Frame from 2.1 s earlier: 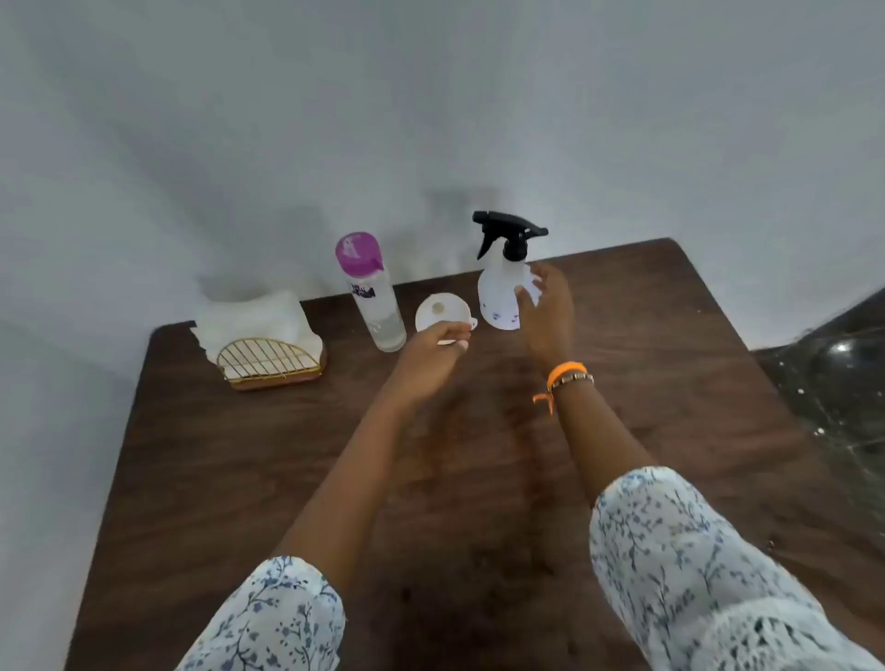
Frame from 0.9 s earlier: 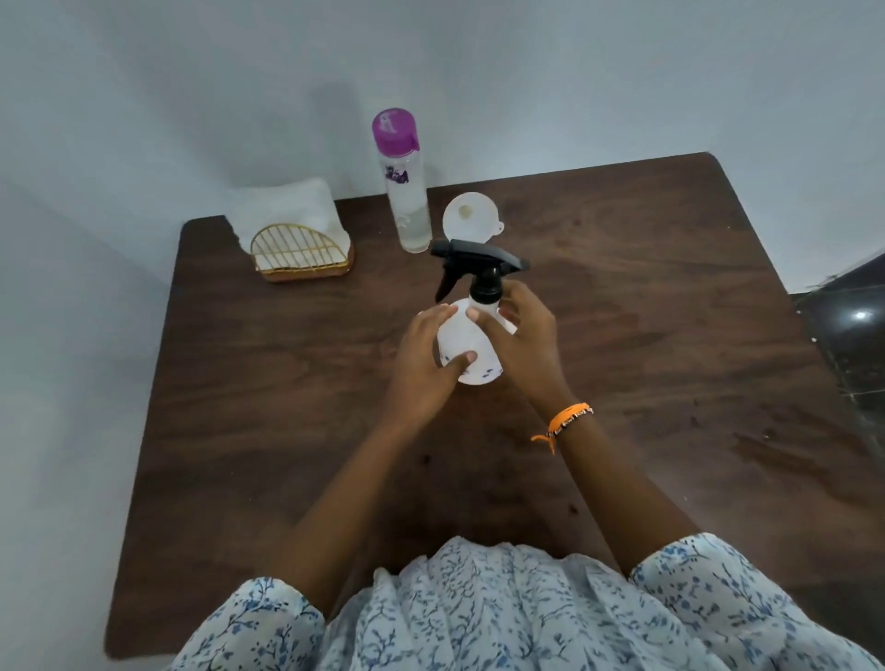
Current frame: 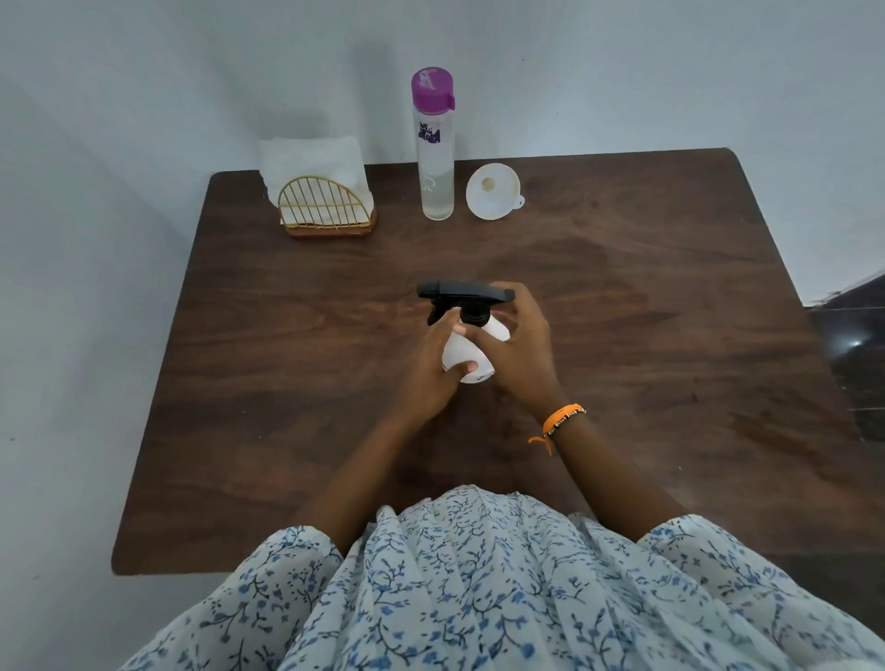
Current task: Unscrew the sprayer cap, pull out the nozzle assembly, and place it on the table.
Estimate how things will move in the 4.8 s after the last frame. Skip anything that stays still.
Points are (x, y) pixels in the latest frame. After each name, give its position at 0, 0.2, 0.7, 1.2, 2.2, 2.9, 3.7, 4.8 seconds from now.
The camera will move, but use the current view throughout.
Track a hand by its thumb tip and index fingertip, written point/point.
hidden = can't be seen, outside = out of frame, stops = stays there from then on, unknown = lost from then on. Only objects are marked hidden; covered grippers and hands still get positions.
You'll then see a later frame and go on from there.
black sprayer nozzle with tube: (466, 297) (464, 297) (469, 300) (468, 302) (477, 305) (484, 300) (522, 254) (632, 192)
right hand: (457, 324)/(480, 295) (456, 318)/(478, 296) (468, 320)/(470, 301) (461, 325)/(487, 299) (454, 327)/(475, 296) (451, 318)/(477, 306) (495, 281)/(492, 245) (605, 223)/(599, 204)

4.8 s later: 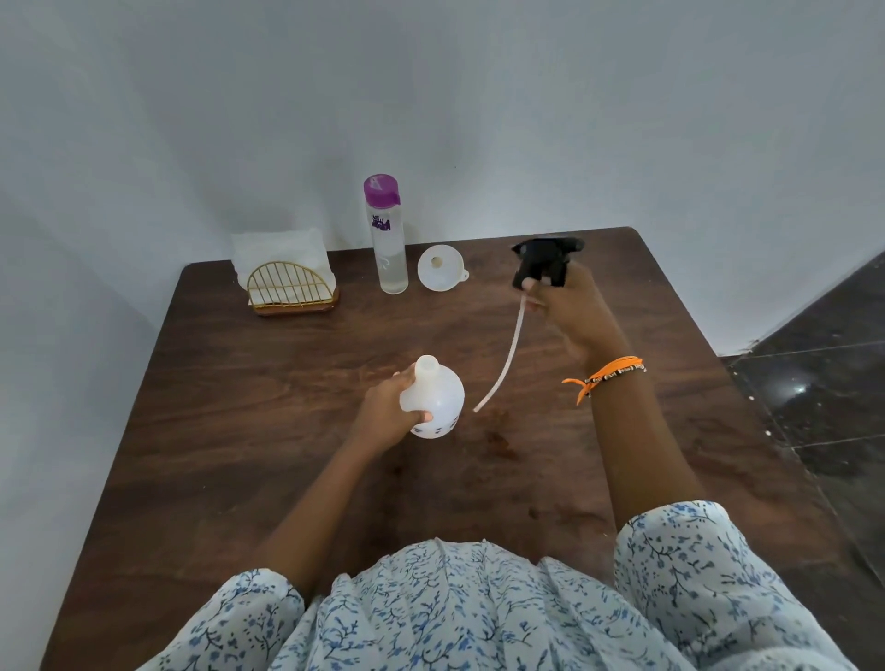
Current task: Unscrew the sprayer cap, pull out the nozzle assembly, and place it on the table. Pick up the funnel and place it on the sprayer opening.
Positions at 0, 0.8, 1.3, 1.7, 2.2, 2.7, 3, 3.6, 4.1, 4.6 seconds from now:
black sprayer nozzle with tube: (543, 259) (495, 360) (499, 364) (495, 365) (492, 371) stops
white plastic funnel: (441, 268) (441, 268) (441, 268) (441, 268) (441, 268) (441, 269) (452, 285) (465, 286) (434, 334) (430, 340)
left hand: (429, 414)/(412, 372) (430, 416)/(413, 369) (430, 418)/(413, 371) (426, 416)/(412, 367) (409, 327)/(411, 303) (425, 298)/(419, 281) (424, 297)/(426, 284) (400, 316)/(407, 301) (437, 371)/(431, 349) (439, 375)/(434, 363)
right hand: (526, 284)/(520, 270) (481, 379)/(487, 373) (486, 372)/(509, 370) (499, 370)/(512, 368) (463, 302)/(452, 298) (455, 268)/(457, 256) (472, 273)/(467, 277) (489, 281)/(483, 264) (469, 315)/(452, 306) (459, 317)/(449, 303)

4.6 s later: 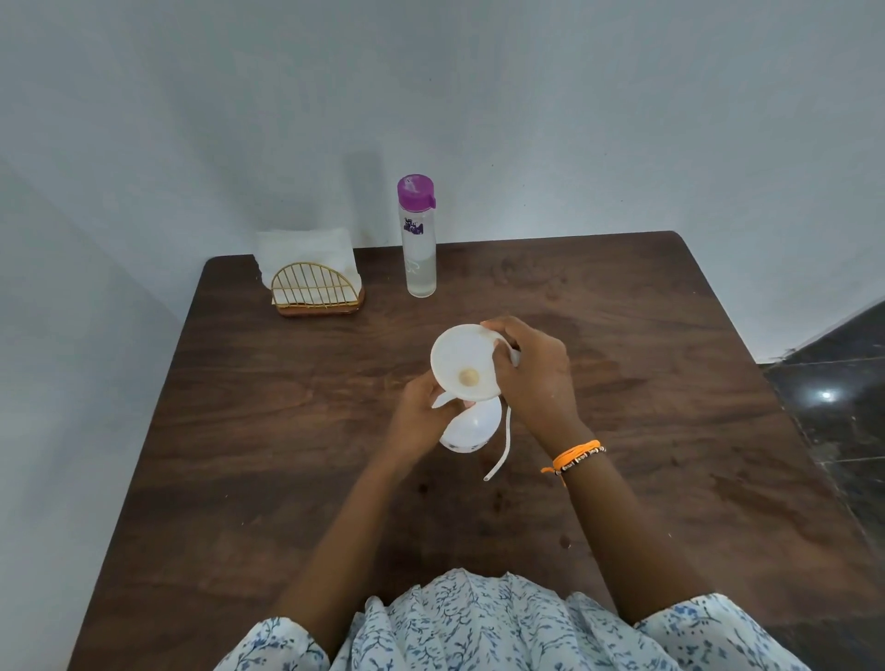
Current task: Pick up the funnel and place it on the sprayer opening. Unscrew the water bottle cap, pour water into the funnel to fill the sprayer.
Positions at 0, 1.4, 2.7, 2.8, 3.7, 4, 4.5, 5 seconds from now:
clear water bottle: (419, 249) (419, 248) (473, 50) (477, 45) (489, 88) (479, 82) (491, 82) (489, 81)
purple bottle cap: (416, 192) (415, 193) outside outside outside outside outside outside
left hand: (473, 396)/(467, 382) (416, 271)/(403, 253) (512, 144)/(448, 91) (515, 144)/(453, 88) (514, 180)/(463, 130) (511, 173)/(459, 127) (520, 174)/(464, 120) (517, 173)/(458, 114)
right hand: (499, 338)/(488, 321) (408, 247)/(421, 224) outside outside outside outside outside outside

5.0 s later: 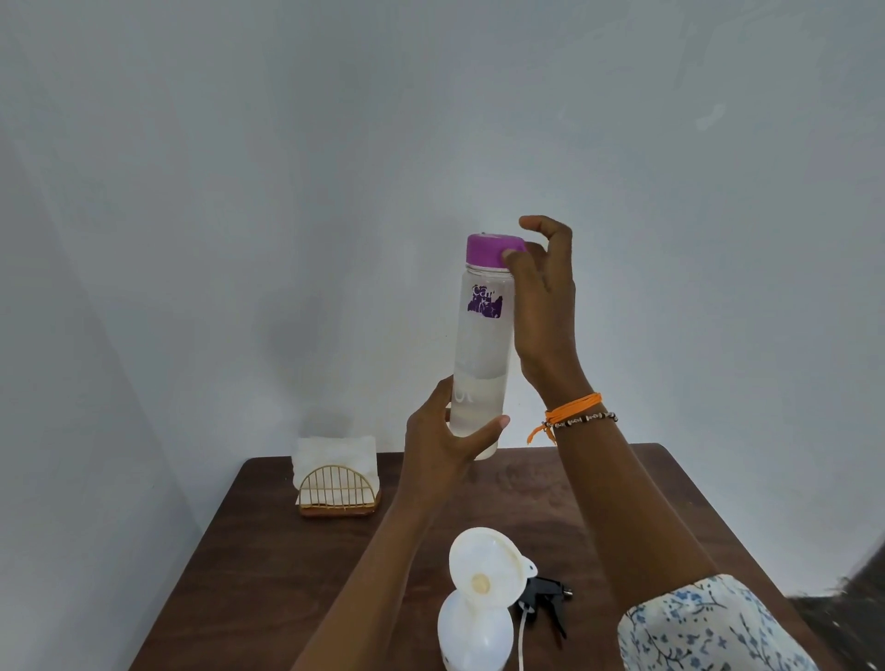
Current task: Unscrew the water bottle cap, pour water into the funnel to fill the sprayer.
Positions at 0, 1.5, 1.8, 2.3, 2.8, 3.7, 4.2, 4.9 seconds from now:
clear water bottle: (483, 357) (486, 357) (488, 357) (488, 358) (489, 357) (494, 356) (482, 373) (478, 397)
purple bottle cap: (495, 250) (494, 250) (498, 252) (506, 254) (510, 253) (513, 238) (563, 404) (554, 663)
left hand: (503, 411)/(464, 373) (510, 413)/(471, 374) (511, 415)/(472, 375) (511, 417)/(472, 377) (513, 415)/(472, 374) (518, 420)/(475, 374) (512, 437)/(472, 394) (506, 470)/(470, 440)
right hand: (507, 248)/(520, 223) (471, 239)/(522, 217) (509, 238)/(525, 215) (479, 243)/(540, 216) (466, 249)/(543, 207) (518, 234)/(502, 230) (560, 393)/(567, 387) (537, 656)/(557, 655)

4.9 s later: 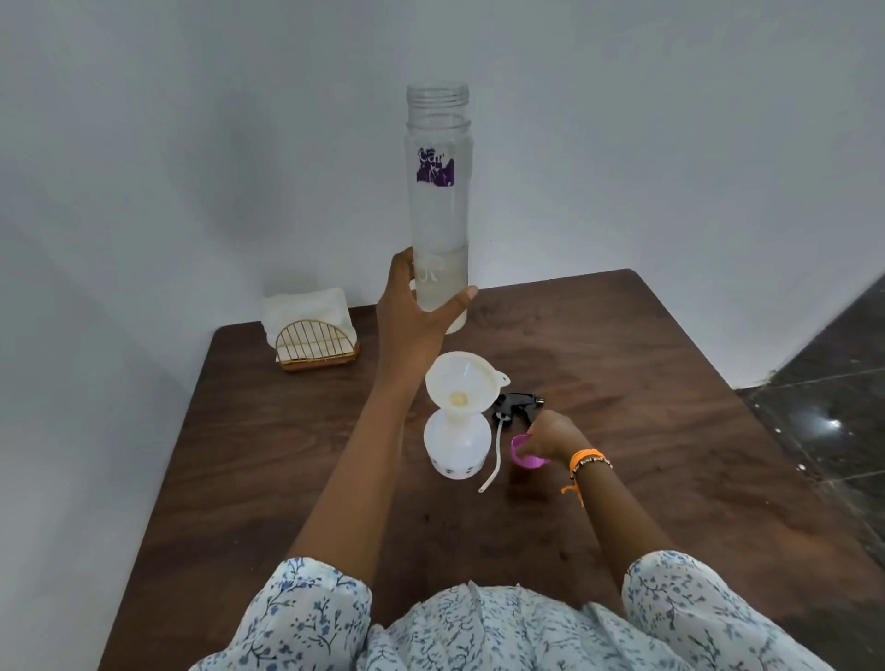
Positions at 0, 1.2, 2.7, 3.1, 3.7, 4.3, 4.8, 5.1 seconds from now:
clear water bottle: (438, 210) (446, 227) (520, 378) (542, 391) (548, 379) (549, 372) stops
left hand: (474, 287)/(434, 261) (478, 295)/(436, 268) (478, 409)/(430, 354) stops
right hand: (513, 448)/(530, 446) (419, 204)/(446, 171) (488, 397)/(503, 346) (507, 402)/(510, 346) (512, 396)/(511, 343) (507, 393)/(503, 342) (512, 389)/(502, 337) (512, 388)/(501, 337)

